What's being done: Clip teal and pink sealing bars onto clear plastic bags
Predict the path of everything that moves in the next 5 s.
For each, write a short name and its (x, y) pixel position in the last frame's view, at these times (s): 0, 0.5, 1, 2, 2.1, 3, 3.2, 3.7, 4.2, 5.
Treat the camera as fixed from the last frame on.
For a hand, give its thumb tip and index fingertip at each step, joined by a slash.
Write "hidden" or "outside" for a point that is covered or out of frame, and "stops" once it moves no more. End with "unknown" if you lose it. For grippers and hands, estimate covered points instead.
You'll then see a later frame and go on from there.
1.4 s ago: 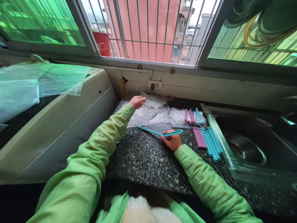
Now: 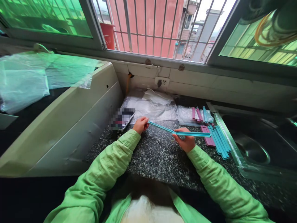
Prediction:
teal sealing clip: (175, 133) (174, 130) (175, 133) (173, 136) (172, 136) (169, 136) (168, 136) (167, 136) stops
left hand: (150, 117)/(146, 122) (149, 116)/(145, 121) (151, 118)/(147, 123) (156, 122)/(151, 127) (156, 122)/(151, 127) (159, 124)/(153, 129) stops
right hand: (174, 134)/(174, 133) (185, 131)/(183, 129) (186, 133)/(184, 129) (179, 136)/(178, 134) (178, 136)/(178, 134) (173, 138)/(171, 136) (172, 139)/(170, 136) (170, 140)/(169, 137) (169, 140)/(168, 138) (167, 141)/(167, 138)

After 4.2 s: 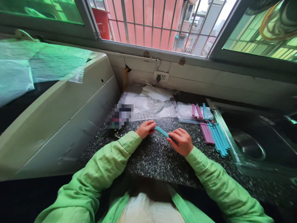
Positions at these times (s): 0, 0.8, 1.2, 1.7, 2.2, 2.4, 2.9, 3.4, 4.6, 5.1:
teal sealing clip: (165, 134) (165, 135) (164, 135) (164, 134) (164, 132) (164, 132) (162, 130) (162, 130) (164, 129) (184, 127)
left hand: (159, 123)/(153, 128) (159, 124)/(153, 128) (159, 123)/(153, 128) (159, 123)/(153, 127) (162, 126)/(155, 128) (162, 125)/(156, 128) (159, 124)/(154, 125) (159, 125)/(153, 126) (160, 121)/(152, 126) (180, 119)/(175, 120)
right hand: (168, 138)/(167, 135) (166, 139)/(166, 136) (166, 138)/(166, 136) (166, 137)/(166, 136) (166, 135)/(166, 134) (165, 135)/(166, 134) (166, 136)/(166, 137) (167, 135)/(167, 137) (169, 136)/(170, 135) (190, 134)/(190, 133)

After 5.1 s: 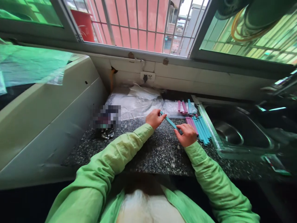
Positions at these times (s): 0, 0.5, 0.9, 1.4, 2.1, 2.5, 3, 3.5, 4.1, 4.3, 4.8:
teal sealing clip: (171, 123) (201, 128) (202, 131) (199, 128) stops
pink sealing clip: (179, 106) (179, 106) (179, 106) (179, 105) (178, 104) (179, 104) (171, 106) (156, 113) (143, 122) stops
small clear plastic bag: (172, 107) (172, 107) (172, 107) (172, 107) (173, 110) (174, 111) (167, 113) (151, 121) (139, 131) stops
left hand: (165, 114)/(161, 116) (200, 119)/(194, 115) (203, 122)/(197, 118) (190, 108)/(187, 108) (179, 105)/(177, 104) (178, 104)/(175, 104) (170, 103)/(167, 103) (155, 108)/(153, 107) (143, 120)/(140, 120) (143, 121)/(140, 121) (143, 121)/(141, 124)
right hand: (175, 128)/(175, 127) (203, 133)/(204, 134) (205, 135)/(206, 135) (199, 128)/(201, 128) (178, 109)/(181, 111) (179, 108)/(181, 111) (174, 111)/(175, 113) (158, 120)/(161, 122) (148, 131)/(151, 132) (150, 130)/(152, 130) (151, 129)/(153, 129)

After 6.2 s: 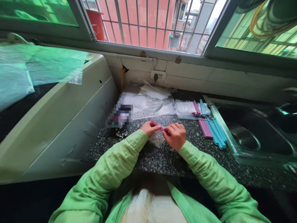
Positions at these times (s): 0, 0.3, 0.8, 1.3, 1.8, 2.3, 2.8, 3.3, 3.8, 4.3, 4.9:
left hand: (164, 127)/(159, 128) (164, 126)/(158, 127) (157, 117)/(154, 126) stops

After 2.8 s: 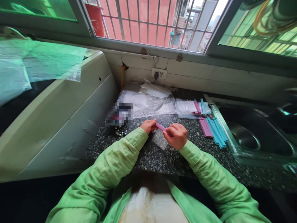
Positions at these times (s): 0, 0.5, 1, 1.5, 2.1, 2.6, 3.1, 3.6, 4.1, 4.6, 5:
pink sealing clip: (161, 126) (161, 127) (161, 127) (161, 127) (161, 126) (163, 126) (163, 126) (164, 126) (165, 125) stops
small clear plastic bag: (160, 139) (160, 139) (160, 139) (160, 139) (161, 139) (161, 137) (161, 137) (161, 136) (161, 135) (161, 132) (161, 131)
left hand: (159, 117)/(156, 127) (159, 117)/(155, 127) (159, 117)/(154, 127) (159, 117)/(154, 127) (159, 117)/(156, 128) (163, 128)/(161, 128) (163, 129)/(161, 128) (162, 128)/(160, 127) (162, 126)/(158, 127) (161, 125)/(158, 126) (159, 123)/(157, 124)
right hand: (163, 130)/(167, 133) (164, 130)/(167, 133) (164, 131)/(167, 133) (164, 131)/(167, 133) (164, 130)/(167, 133) (165, 129)/(167, 131) (165, 130)/(167, 130) (165, 129)/(168, 128) (167, 128)/(169, 127) (169, 128)/(170, 126) (171, 127)/(171, 125)

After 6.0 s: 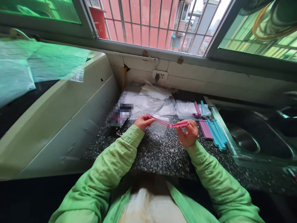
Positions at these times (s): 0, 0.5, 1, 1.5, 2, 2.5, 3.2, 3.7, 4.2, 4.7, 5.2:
small clear plastic bag: (159, 126) (158, 126) (157, 125) (156, 123) (158, 125) (158, 126) (159, 129) (177, 83) (156, 84) (158, 90) (158, 90)
left hand: (156, 120)/(153, 120) (156, 119)/(152, 119) (155, 118)/(152, 118) (153, 117)/(150, 117) (156, 118)/(152, 119) (156, 120)/(154, 120) (157, 120)/(153, 122) (166, 81)/(164, 84) (154, 87)/(155, 88) (153, 90)/(153, 93) (155, 108)/(154, 112)
right hand: (177, 126)/(178, 126) (179, 126)/(179, 125) (180, 126)/(180, 125) (181, 125)/(181, 124) (174, 126)/(175, 124) (170, 127)/(170, 126) (169, 124)/(169, 125) (170, 123)/(170, 123) stops

